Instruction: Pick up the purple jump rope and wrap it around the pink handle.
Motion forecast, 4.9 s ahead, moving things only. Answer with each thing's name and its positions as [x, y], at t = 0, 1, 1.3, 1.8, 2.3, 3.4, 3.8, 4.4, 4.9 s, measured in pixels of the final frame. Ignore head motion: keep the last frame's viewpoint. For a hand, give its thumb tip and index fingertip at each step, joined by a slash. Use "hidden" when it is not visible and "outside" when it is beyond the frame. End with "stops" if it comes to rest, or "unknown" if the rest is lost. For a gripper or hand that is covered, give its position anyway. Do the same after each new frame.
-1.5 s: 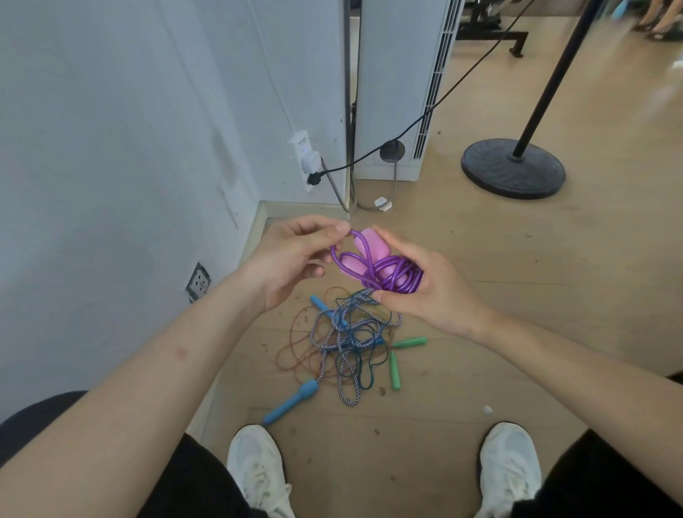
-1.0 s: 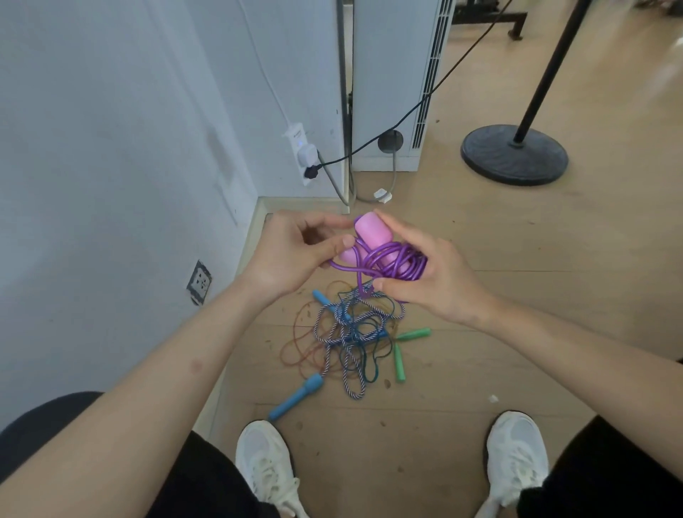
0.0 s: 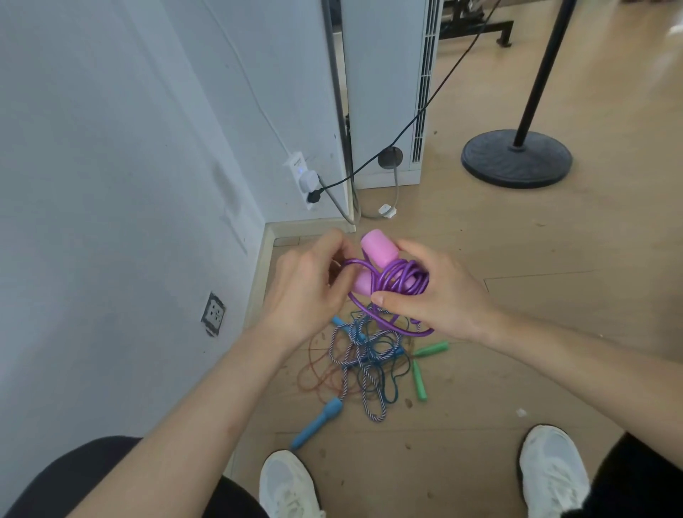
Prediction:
purple jump rope with pink handles: [393, 273] [388, 280] [381, 290] [370, 293] [383, 294] [382, 309] [353, 308] [267, 196] outside
left hand: [352, 267]/[351, 264] [348, 260]/[354, 253] [349, 254]/[356, 262] [311, 233]/[322, 240] [339, 240]/[353, 254] [359, 273]/[365, 277] [348, 245]/[357, 248] [172, 100]/[187, 111] unknown
right hand: [372, 298]/[377, 251] [374, 310]/[375, 251] [370, 323]/[369, 264] [394, 356]/[374, 268] [374, 338]/[377, 253] [372, 336]/[371, 300] [360, 268]/[354, 270] [216, 94]/[205, 92] unknown

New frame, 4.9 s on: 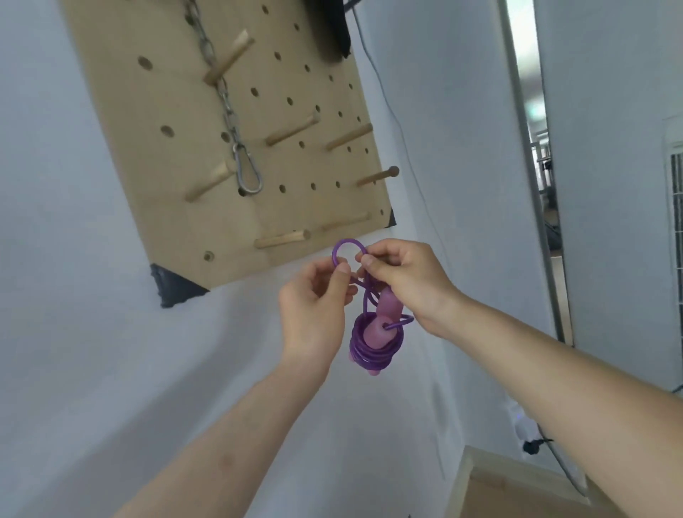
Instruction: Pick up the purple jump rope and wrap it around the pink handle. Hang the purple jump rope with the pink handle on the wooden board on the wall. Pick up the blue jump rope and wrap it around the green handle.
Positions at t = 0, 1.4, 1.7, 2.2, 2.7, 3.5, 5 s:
purple jump rope with pink handles: [377, 329] [306, 335] [306, 335] hidden hidden hidden hidden
left hand: [340, 265]/[346, 264] [396, 468]/[410, 457] outside outside outside outside [493, 479]/[500, 497]
right hand: [366, 260]/[360, 262] [462, 469]/[457, 468] outside outside outside outside outside

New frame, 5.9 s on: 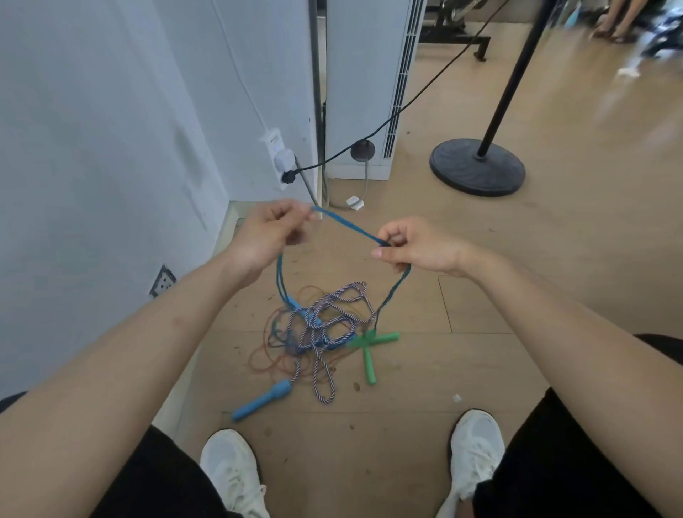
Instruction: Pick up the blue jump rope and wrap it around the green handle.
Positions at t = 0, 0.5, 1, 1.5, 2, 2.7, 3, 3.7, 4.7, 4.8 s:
blue jump rope with green handles: [352, 230] [366, 261] [361, 239] [349, 258] [383, 201] [382, 234] [359, 281] [346, 275] [354, 290] [349, 290]
left hand: [307, 205]/[316, 218] [340, 247]/[348, 229] [254, 187]/[265, 201] [235, 184]/[250, 195] [294, 257]/[295, 263] [299, 259]/[295, 269] [320, 264]/[317, 272] [323, 270]/[328, 274] [342, 257]/[341, 257] [341, 252]/[338, 252]
right hand: [372, 255]/[381, 257] [358, 244]/[352, 253] [371, 255]/[373, 267] [366, 284]/[361, 292] [379, 207]/[368, 203] [382, 257]/[392, 248] [349, 308]/[370, 298] [333, 291]/[358, 287] [354, 309]/[355, 292] [341, 313]/[346, 293]

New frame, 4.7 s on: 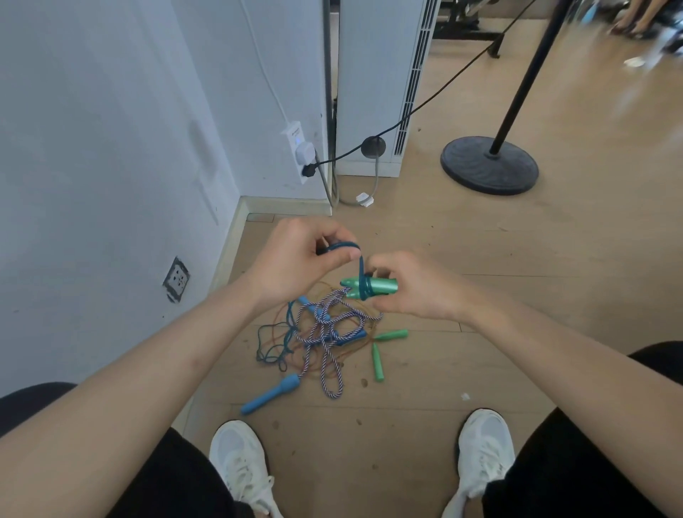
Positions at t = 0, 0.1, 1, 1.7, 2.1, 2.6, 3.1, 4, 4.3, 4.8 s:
blue jump rope with green handles: [366, 285] [361, 285] [365, 258] [348, 224] [317, 219] [364, 281] [348, 227] [362, 263] [379, 277] [370, 288]
left hand: [356, 251]/[354, 250] [355, 246]/[352, 246] [369, 284]/[386, 237] [348, 220]/[349, 208] [317, 215]/[314, 199] [356, 281]/[368, 262] [340, 228]/[356, 215] [353, 264]/[363, 239] [374, 292]/[389, 257] [369, 306]/[379, 276]
right hand: [367, 303]/[367, 287] [354, 307]/[359, 287] [361, 267]/[366, 256] [371, 224]/[347, 253] [356, 294]/[367, 299] [383, 245]/[392, 243] [415, 219]/[415, 217] [395, 244]/[392, 243] [400, 244]/[404, 239] [397, 266]/[400, 260]

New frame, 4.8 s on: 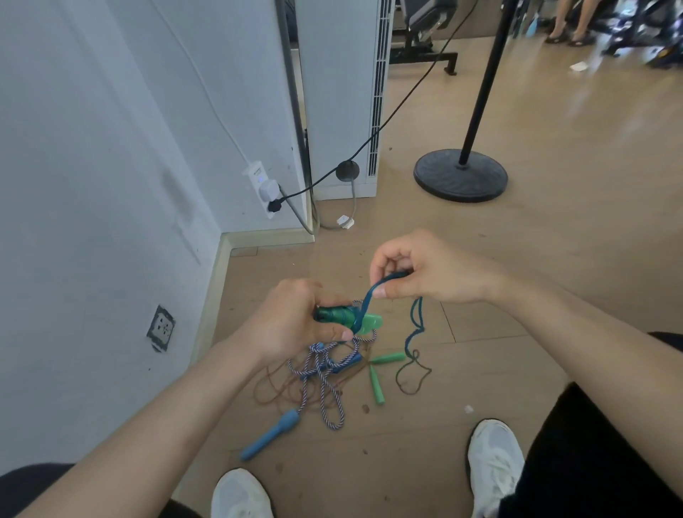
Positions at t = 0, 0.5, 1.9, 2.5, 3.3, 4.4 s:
blue jump rope with green handles: [352, 318] [369, 317] [340, 285] [358, 295] [295, 250] [343, 283]
left hand: [354, 337]/[361, 305] [364, 333]/[370, 306] [342, 299]/[337, 268] [343, 305]/[352, 281] [291, 254]/[286, 240] [324, 297]/[339, 269]
right hand: [374, 294]/[377, 288] [378, 275]/[383, 270] [377, 265]/[374, 267] [395, 245]/[392, 242] [358, 301]/[349, 297] [382, 256]/[381, 260]

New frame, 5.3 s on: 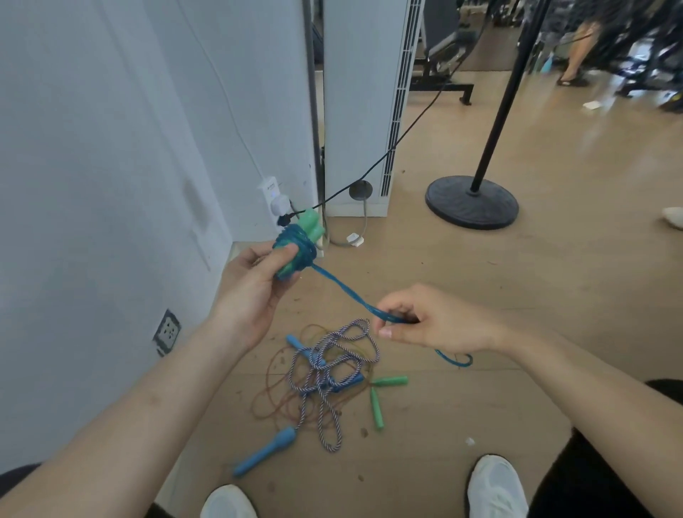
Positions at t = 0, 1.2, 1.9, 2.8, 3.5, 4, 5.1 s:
blue jump rope with green handles: [297, 246] [332, 258] [340, 293] [356, 317] [358, 304] [370, 291] [383, 286]
left hand: [294, 249]/[287, 250] [325, 268]/[330, 255] [335, 299]/[335, 275] [351, 327]/[364, 272] [327, 269]/[333, 262] [331, 281]/[343, 268] [342, 288]/[345, 264]
right hand: [379, 332]/[379, 336] [390, 285]/[392, 292] [375, 307]/[375, 307] [363, 302]/[355, 279] [361, 330]/[338, 277] [358, 296]/[347, 277] [375, 272]/[349, 282]

